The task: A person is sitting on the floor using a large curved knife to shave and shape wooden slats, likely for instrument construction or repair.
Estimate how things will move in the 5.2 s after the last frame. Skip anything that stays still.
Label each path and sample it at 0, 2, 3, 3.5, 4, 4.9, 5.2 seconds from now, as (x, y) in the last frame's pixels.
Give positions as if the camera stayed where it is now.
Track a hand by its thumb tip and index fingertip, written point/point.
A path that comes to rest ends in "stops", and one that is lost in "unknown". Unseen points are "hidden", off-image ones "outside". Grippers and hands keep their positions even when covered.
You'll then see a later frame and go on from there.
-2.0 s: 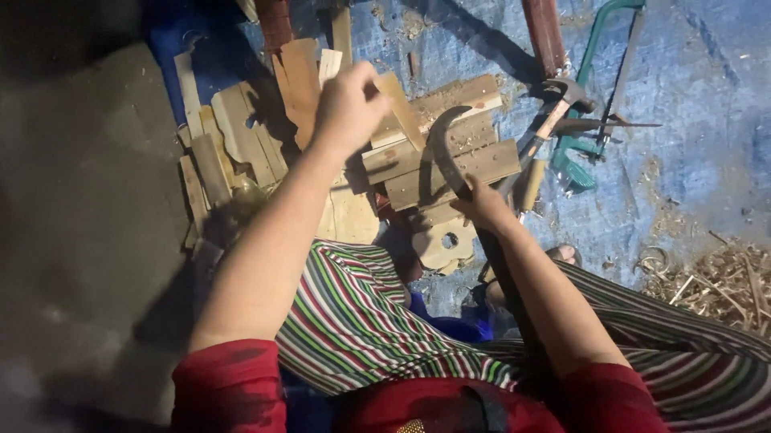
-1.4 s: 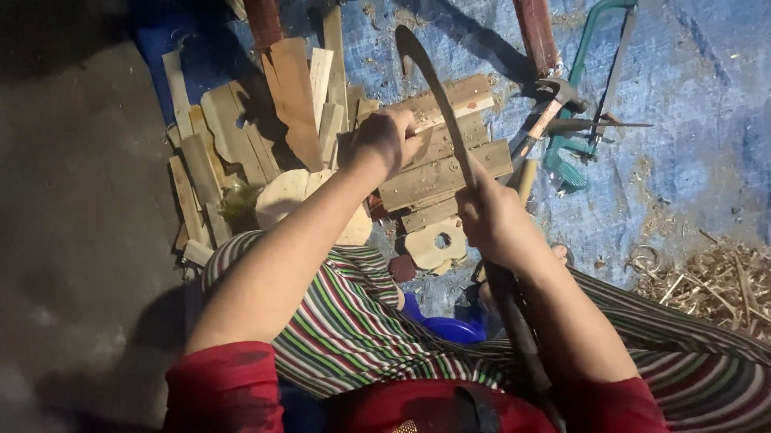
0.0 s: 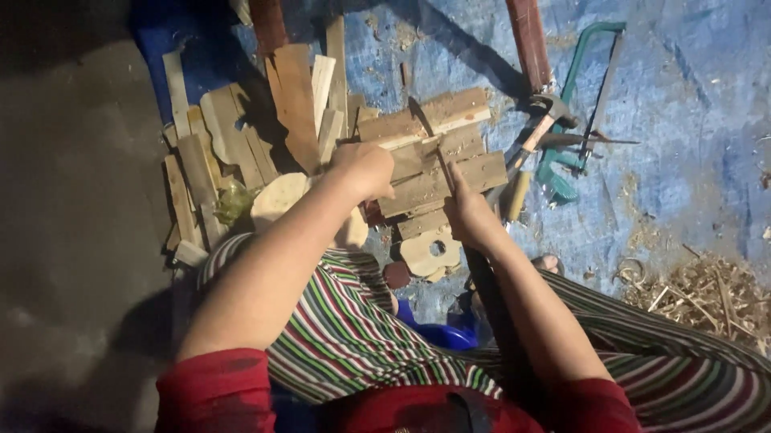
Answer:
large curved knife: (460, 210) hidden (458, 209) (489, 198) (469, 200) (478, 212) (488, 214)
thin pale wooden slat: (404, 160) (421, 134) (415, 164) (418, 162) (414, 166) (471, 159) (479, 165)
left hand: (387, 194)/(371, 177) (440, 152)/(436, 143) (429, 169)/(417, 169) (406, 179)/(394, 153) (392, 181)/(394, 183) (440, 180)/(440, 180) (456, 182)/(449, 190)
right hand: (449, 203)/(454, 153) (686, 227)/(688, 177) (443, 205)/(441, 152) (462, 195)/(469, 137) (457, 180)/(453, 145) (468, 203)/(463, 162) (475, 202)/(469, 189)

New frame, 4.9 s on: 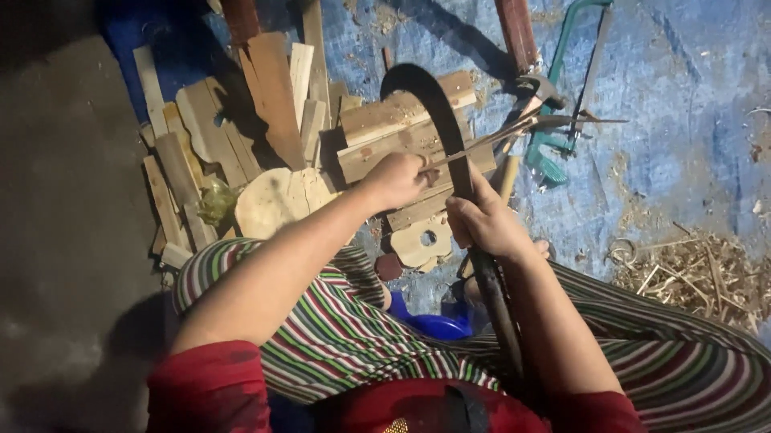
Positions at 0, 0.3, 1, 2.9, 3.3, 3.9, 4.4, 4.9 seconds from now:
large curved knife: (467, 207) (478, 208) (512, 221) (461, 235) stops
thin pale wooden slat: (458, 155) (466, 160) (473, 173) (291, 99) (268, 101) (254, 106) (257, 106) (361, 108)
short brown pencil-like stick: (387, 57) (387, 57) (387, 57) (387, 57) (387, 57) (380, 42) (369, 25) (386, 122)
left hand: (427, 177)/(427, 177) (443, 179)/(437, 187) (466, 181)/(467, 174) (302, 113)/(326, 109) (291, 143)/(307, 132) (286, 147)/(298, 140) (301, 147)/(302, 132) (392, 135)/(380, 129)
right hand: (455, 200)/(450, 159) (463, 198)/(457, 185) (508, 207)/(508, 201) (657, 258)/(663, 261) (468, 124)/(468, 112) (387, 81)/(387, 68) (398, 66)/(407, 64) (404, 160)/(410, 142)

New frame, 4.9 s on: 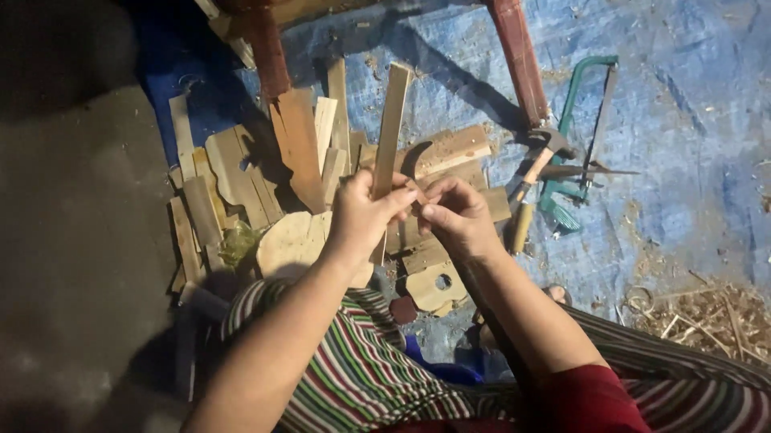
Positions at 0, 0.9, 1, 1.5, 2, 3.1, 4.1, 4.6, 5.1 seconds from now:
large curved knife: (464, 274) (469, 250) (466, 251) (474, 251) (482, 248) (477, 250) (491, 230) (483, 243) (476, 252)
thin pale wooden slat: (385, 162) (385, 172) (386, 172) (388, 164) (423, 181) (451, 196) (418, 163) (446, 180) (440, 178)
short brown pencil-like stick: (419, 198) (418, 204) (423, 204) (434, 199) (453, 213) hidden hidden hidden hidden
left hand: (416, 190)/(403, 182) (404, 176)/(404, 174) (408, 177)/(404, 172) (412, 181)/(403, 172) (436, 214)/(435, 199) (449, 225)/(435, 213) (427, 189)/(413, 179) (447, 209)/(434, 194) (445, 210)/(433, 200)
right hand: (424, 210)/(431, 193) (454, 243)/(436, 196) (452, 242)/(436, 200) (461, 239)/(449, 192) (477, 238)/(467, 185) (466, 242)/(453, 201) (476, 213)/(470, 170) (476, 218)/(469, 199) (470, 228)/(471, 223)

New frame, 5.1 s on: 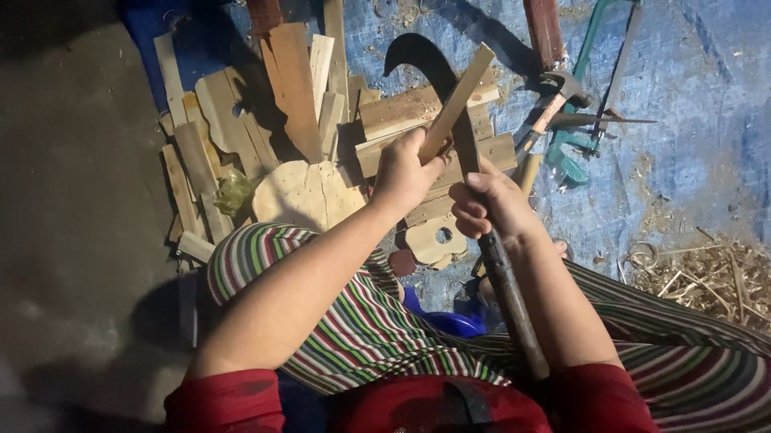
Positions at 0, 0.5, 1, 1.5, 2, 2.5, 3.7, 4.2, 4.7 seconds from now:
large curved knife: (478, 198) (477, 196) (475, 196) (472, 203) (464, 223) stops
thin pale wooden slat: (442, 126) (445, 127) (456, 132) (455, 131) (462, 128) (477, 153) (360, 92) (339, 136) (339, 145)
left hand: (446, 161)/(435, 150) (438, 159)/(430, 144) (437, 162)/(432, 145) (432, 165)/(428, 150) (431, 162)/(416, 147) (455, 185)/(445, 172) (392, 103)/(385, 96) (409, 122)/(406, 118) (406, 123)/(396, 115)
right hand: (472, 175)/(473, 169) (472, 177)/(470, 168) (468, 175)/(469, 174) (462, 171)/(461, 167) (437, 207)/(444, 171) (465, 172)/(462, 164) (614, 165)/(646, 219) unknown

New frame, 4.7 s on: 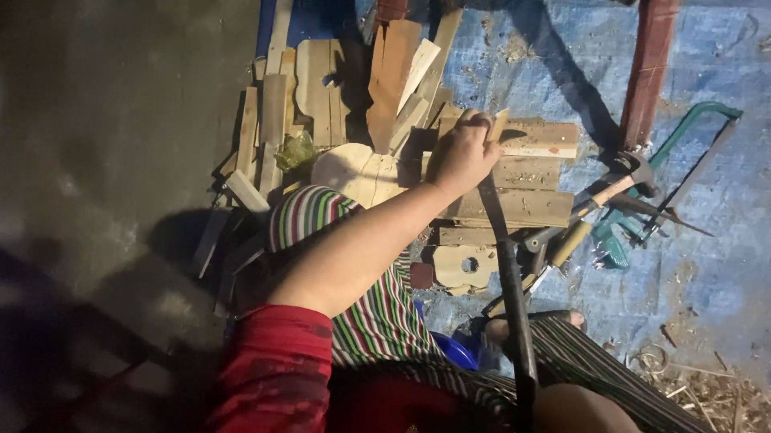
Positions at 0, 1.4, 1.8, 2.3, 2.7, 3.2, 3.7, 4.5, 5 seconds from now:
large curved knife: (505, 247) (509, 252) (515, 245) (507, 249) (547, 254) (513, 246) (512, 233) (521, 225) (519, 222)
thin pale wooden slat: (492, 135) (366, 166) (394, 144) stops
orange-brown wooden board: (390, 82) (390, 82) (398, 78) (406, 80) (474, 128) (505, 154) (504, 146) (523, 138) (515, 135)
left hand: (492, 143)/(485, 133) (347, 140)/(339, 148) (400, 139)/(367, 112) (376, 98)/(370, 100) (441, 100)/(436, 83) (489, 163)/(486, 127) (465, 139)/(465, 134) (471, 132)/(468, 132) (473, 135)/(468, 131)
right hand: (580, 377)/(607, 372) (490, 247)/(515, 222) (499, 250)/(520, 223) (497, 249)/(511, 221) (532, 231)/(529, 203) (499, 221)/(495, 210) (496, 219)/(502, 204) (504, 216)/(508, 193) (500, 219)/(507, 191)

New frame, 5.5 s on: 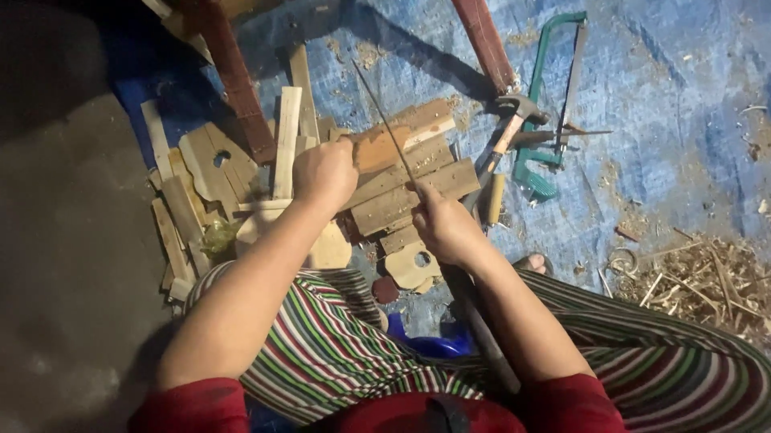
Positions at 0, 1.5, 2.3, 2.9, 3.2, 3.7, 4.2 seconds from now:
large curved knife: (430, 214) (433, 209) (425, 216) (428, 219) (444, 224) stops
left hand: (343, 159)/(343, 159) (351, 161)/(350, 157) (344, 162)/(346, 165) (343, 152)/(346, 162) (357, 145)/(352, 154) (339, 138)/(341, 145) (330, 142)/(337, 142)
right hand: (415, 213)/(412, 188) (418, 207)/(416, 187) (410, 218)/(413, 193) (418, 223)/(414, 197) (433, 217)/(429, 203) stops

